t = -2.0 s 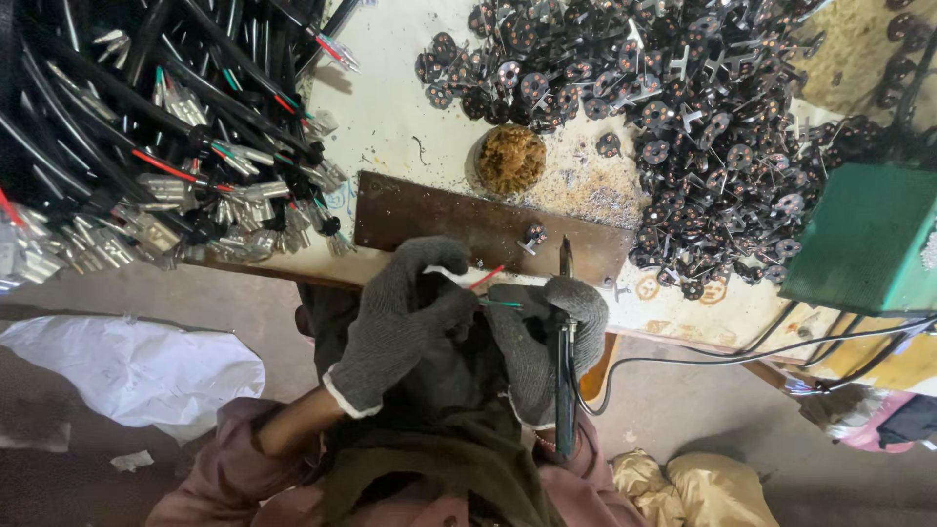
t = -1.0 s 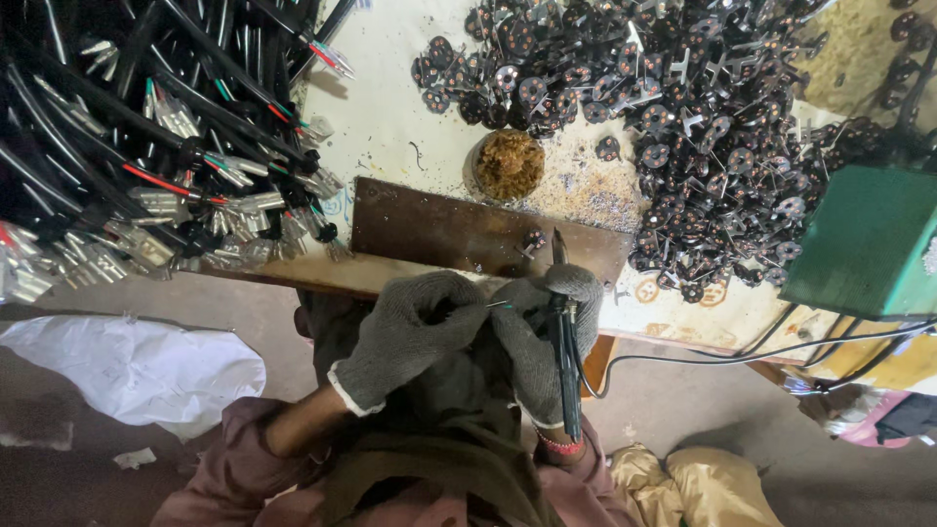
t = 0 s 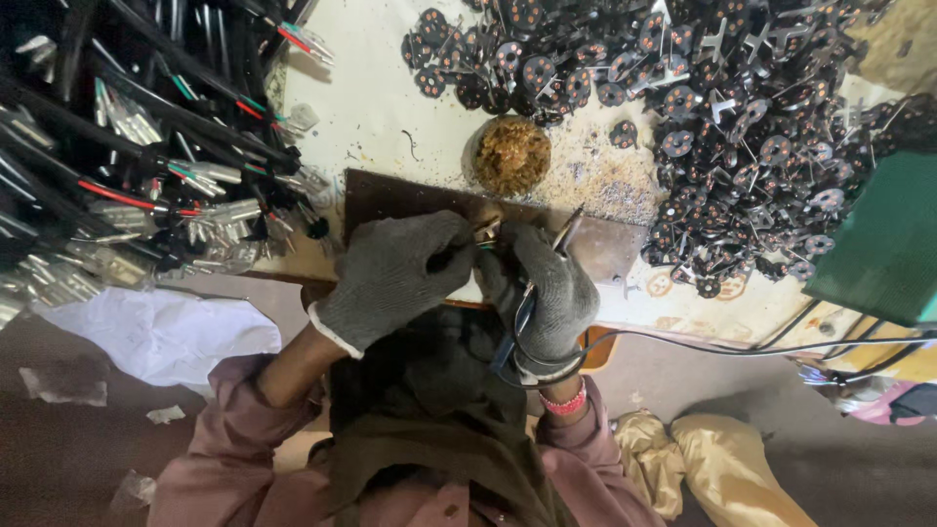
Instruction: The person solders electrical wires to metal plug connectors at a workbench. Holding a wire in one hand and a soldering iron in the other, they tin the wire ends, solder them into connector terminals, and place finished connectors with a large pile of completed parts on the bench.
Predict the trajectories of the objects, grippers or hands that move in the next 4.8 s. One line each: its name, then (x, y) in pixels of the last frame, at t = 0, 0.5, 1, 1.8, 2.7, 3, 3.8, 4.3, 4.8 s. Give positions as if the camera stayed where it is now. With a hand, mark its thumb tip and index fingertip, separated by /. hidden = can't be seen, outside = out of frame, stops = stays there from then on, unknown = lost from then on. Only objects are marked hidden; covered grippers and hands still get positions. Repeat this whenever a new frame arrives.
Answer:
soldering iron with blue handle: (527, 300) (550, 330) (540, 336) (543, 331) (537, 332) (547, 330) (544, 335) (644, 352) (580, 309)
black cable with red and green wires: (474, 246) (487, 244) (488, 246) (484, 265) (484, 268) (485, 263) (488, 260) (475, 252) (488, 258)
round black connector with metal bracket: (489, 231) (496, 236) (496, 236) (500, 240) (500, 243) (501, 240) (501, 245) (485, 245) (499, 253)
left hand: (468, 254)/(462, 244) (480, 256)/(473, 251) (485, 260)/(473, 256) (491, 256)/(482, 250) (490, 266)/(481, 259) (492, 264)/(481, 258) (489, 265)/(478, 262) (473, 259)/(473, 253) (485, 270)/(479, 263)
right hand: (485, 260)/(523, 247) (549, 322)/(560, 287) (524, 324)/(540, 295) (517, 313)/(531, 293) (514, 309)/(531, 296) (521, 305)/(535, 291) (523, 322)/(534, 309) (653, 353)/(647, 321) (542, 278)/(560, 269)

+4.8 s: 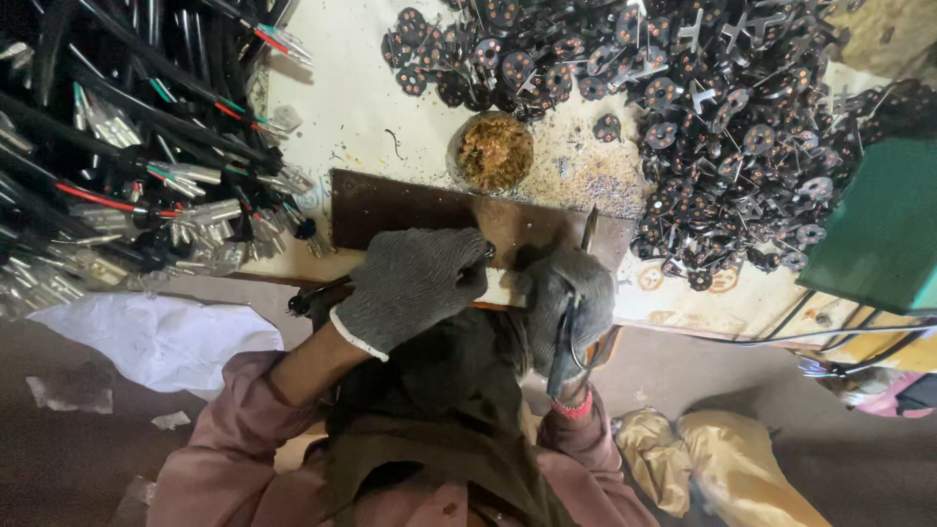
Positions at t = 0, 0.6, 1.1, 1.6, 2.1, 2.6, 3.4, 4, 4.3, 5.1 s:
soldering iron with blue handle: (571, 305) (570, 311) (548, 327) (568, 313) (558, 307) (552, 317) (563, 323) (564, 307) (559, 306) (524, 304)
black cable with red and green wires: (479, 256) (476, 247) (483, 262) (468, 268) (455, 249) (466, 261) (467, 260) (430, 152) (413, 196) (482, 271)
round black connector with metal bracket: (489, 250) (487, 235) (492, 229) (458, 222) (459, 214) (465, 229) (466, 209) (414, 116) (393, 156) (479, 245)
left hand: (476, 268)/(470, 261) (479, 248)/(464, 243) (485, 240)/(465, 242) (463, 281)/(463, 267) (457, 282)/(452, 272) (458, 288)/(461, 282) (467, 278)/(458, 263) (448, 180)/(432, 177) (424, 211)/(414, 212) (471, 286)/(474, 268)
right hand: (532, 274)/(550, 265) (518, 267)/(522, 263) (496, 288)/(543, 277) (511, 281)/(562, 255) (509, 290)/(527, 267) (489, 304)/(529, 285) (520, 277)/(535, 275) (527, 265)/(542, 262) (525, 263)/(551, 265) (484, 281)/(511, 253)

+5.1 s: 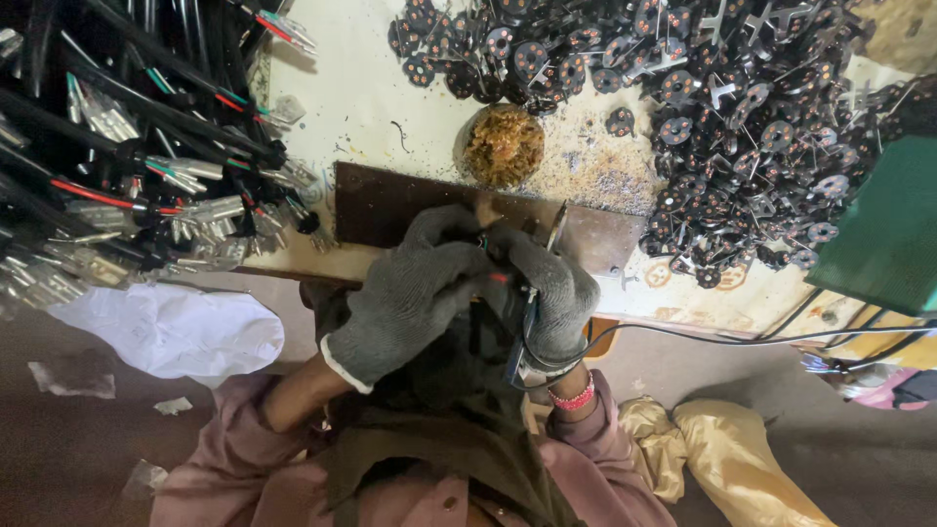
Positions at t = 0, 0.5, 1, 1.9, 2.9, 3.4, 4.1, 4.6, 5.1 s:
soldering iron with blue handle: (530, 300) (535, 295) (539, 324) (544, 308) (543, 331) (542, 333) (522, 337) (524, 336) (531, 336)
black cable with red and green wires: (488, 266) (479, 253) (481, 242) (485, 248) stops
left hand: (476, 281)/(479, 263) (476, 252)/(468, 244) (479, 255)/(471, 241) (481, 251)/(473, 241) (480, 256)/(468, 246) (476, 257)/(465, 246) (480, 272)/(472, 257) (483, 270)/(478, 254) (481, 274)/(479, 246)
right hand: (489, 275)/(517, 248) (492, 264)/(507, 237) (516, 309)/(525, 286) (500, 291)/(537, 266) (516, 317)/(527, 296) (513, 311)/(524, 296) (492, 315)/(503, 298) (500, 308)/(513, 299) (497, 311)/(514, 300)

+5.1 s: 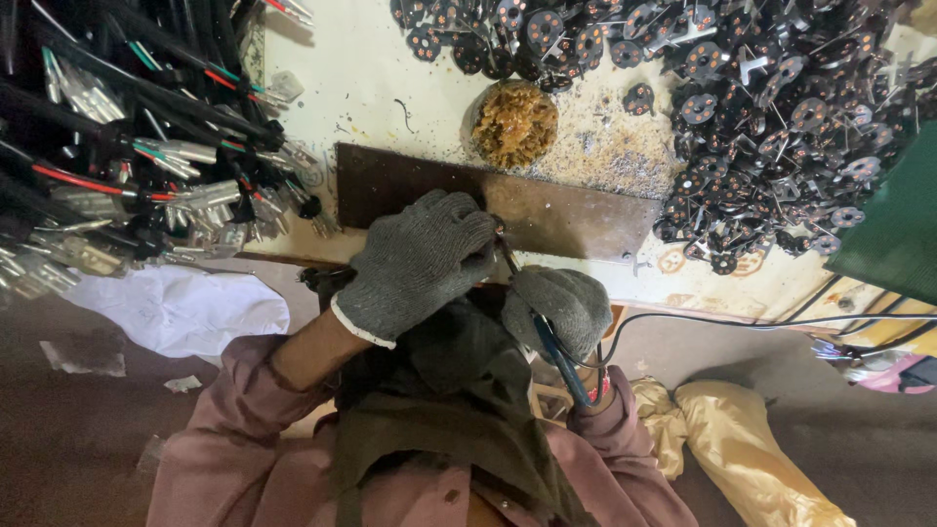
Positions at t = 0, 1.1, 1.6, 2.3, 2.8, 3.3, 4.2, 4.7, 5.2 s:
soldering iron with blue handle: (539, 322) (533, 320) (539, 317) (535, 325) (650, 323) (657, 210) (590, 274) (642, 303) (585, 306)
black cable with red and green wires: (490, 234) (492, 235) (489, 235) (490, 238) (485, 228) (452, 214) (456, 213) (455, 213) (493, 233)
round black connector with metal bracket: (498, 225) (499, 226) (498, 224) (497, 230) (494, 222) (461, 205) (463, 204) (465, 209) (506, 228)
round black connector with metal bracket: (638, 100) (638, 100) (638, 100) (638, 100) (638, 100) (638, 100) (554, 209) stops
left hand: (488, 259)/(487, 231) (491, 254)/(484, 236) (489, 253)/(479, 240) (492, 265)/(482, 245) (482, 239)/(482, 226) (454, 221)/(449, 214) (453, 217)/(443, 216) (452, 226)/(444, 219) (495, 244)/(496, 231)
right hand: (504, 296)/(522, 286) (506, 298)/(514, 280) (509, 292)/(524, 283) (507, 295)/(518, 285) (641, 280)/(638, 265) (631, 128)/(660, 122) (563, 235)/(581, 213) (610, 265)/(629, 239) (554, 276)/(559, 252)

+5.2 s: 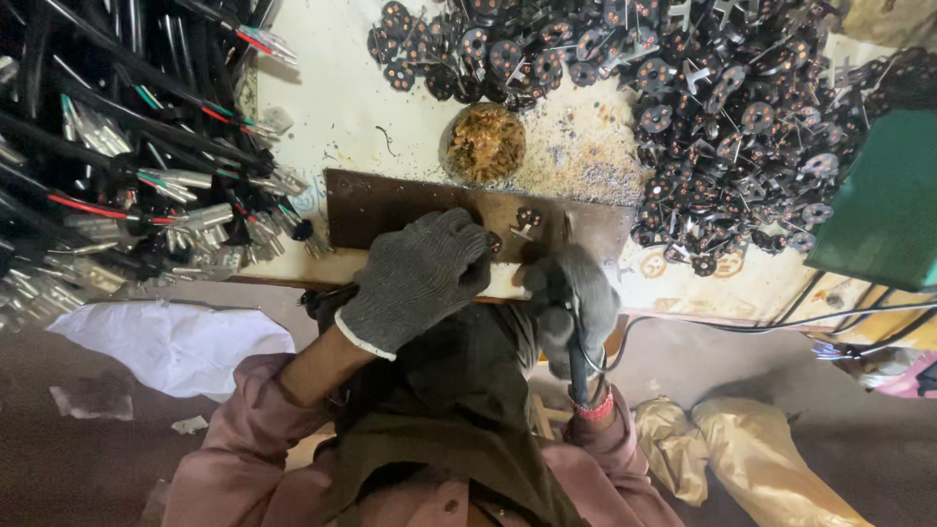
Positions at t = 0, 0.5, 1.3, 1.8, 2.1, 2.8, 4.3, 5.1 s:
soldering iron with blue handle: (574, 315) (563, 319) (615, 315) (563, 301) (593, 310) (583, 284) (564, 308) (557, 307)
black cable with red and green wires: (480, 249) (483, 252) (481, 255) (425, 267) outside outside hidden hidden
black cable with red and green wires: hidden hidden hidden hidden hidden hidden (479, 274) (467, 255)
left hand: (483, 258)/(482, 246) (481, 267)/(475, 247) (477, 261)/(472, 253) (428, 287)/(425, 253) (596, 248)/(618, 201) (131, 114)/(92, 85) (460, 287)/(462, 273) (451, 270)/(458, 270)
right hand: (542, 287)/(546, 264) (528, 292)/(528, 273) (581, 290)/(601, 263) (534, 260)/(553, 245) (576, 247)/(602, 239) (559, 246)/(577, 228) (492, 277)/(533, 251) (489, 294)/(531, 250)

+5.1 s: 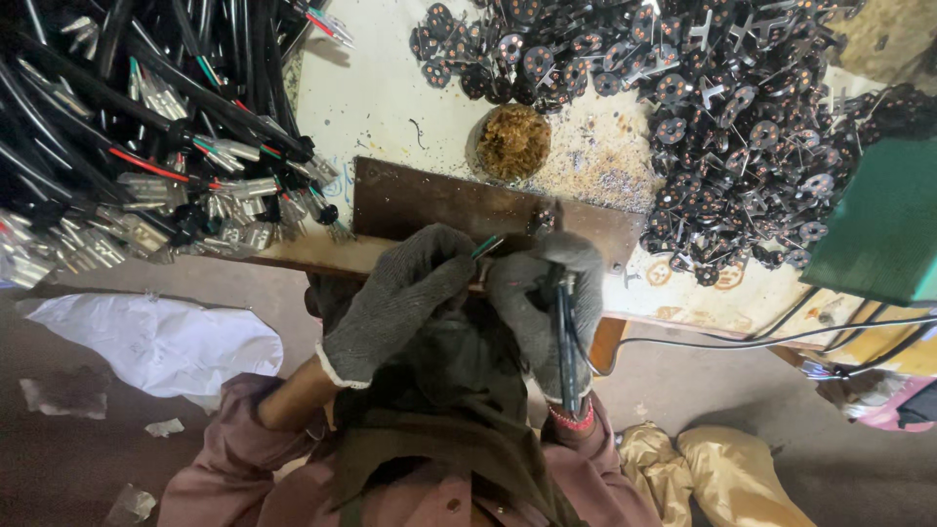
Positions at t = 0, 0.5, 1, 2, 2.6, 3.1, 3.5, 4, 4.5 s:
soldering iron with blue handle: (565, 307) (571, 310) (578, 308) (580, 290) (557, 332) (551, 326) (538, 325) stops
round black connector with metal bracket: (545, 218) (545, 218) (545, 218) (531, 224) (497, 225) stops
black cable with red and green wires: (480, 253) (495, 284) (500, 287) (465, 190) (489, 237) (490, 239) stops
left hand: (465, 266)/(470, 268) (482, 294)/(481, 281) (483, 295)/(482, 279) (466, 194)/(452, 185) (479, 245)/(471, 234) (481, 252)/(475, 235) (488, 259)/(485, 245) (492, 255)/(486, 244) (490, 266)/(484, 249)
right hand: (499, 292)/(542, 251) (514, 280)/(552, 261) (520, 291)/(565, 254) (538, 244)/(582, 238) (536, 306)/(535, 294) (524, 311)/(539, 287) (505, 299)/(527, 287) (514, 310)/(532, 293) (519, 306)/(532, 290)

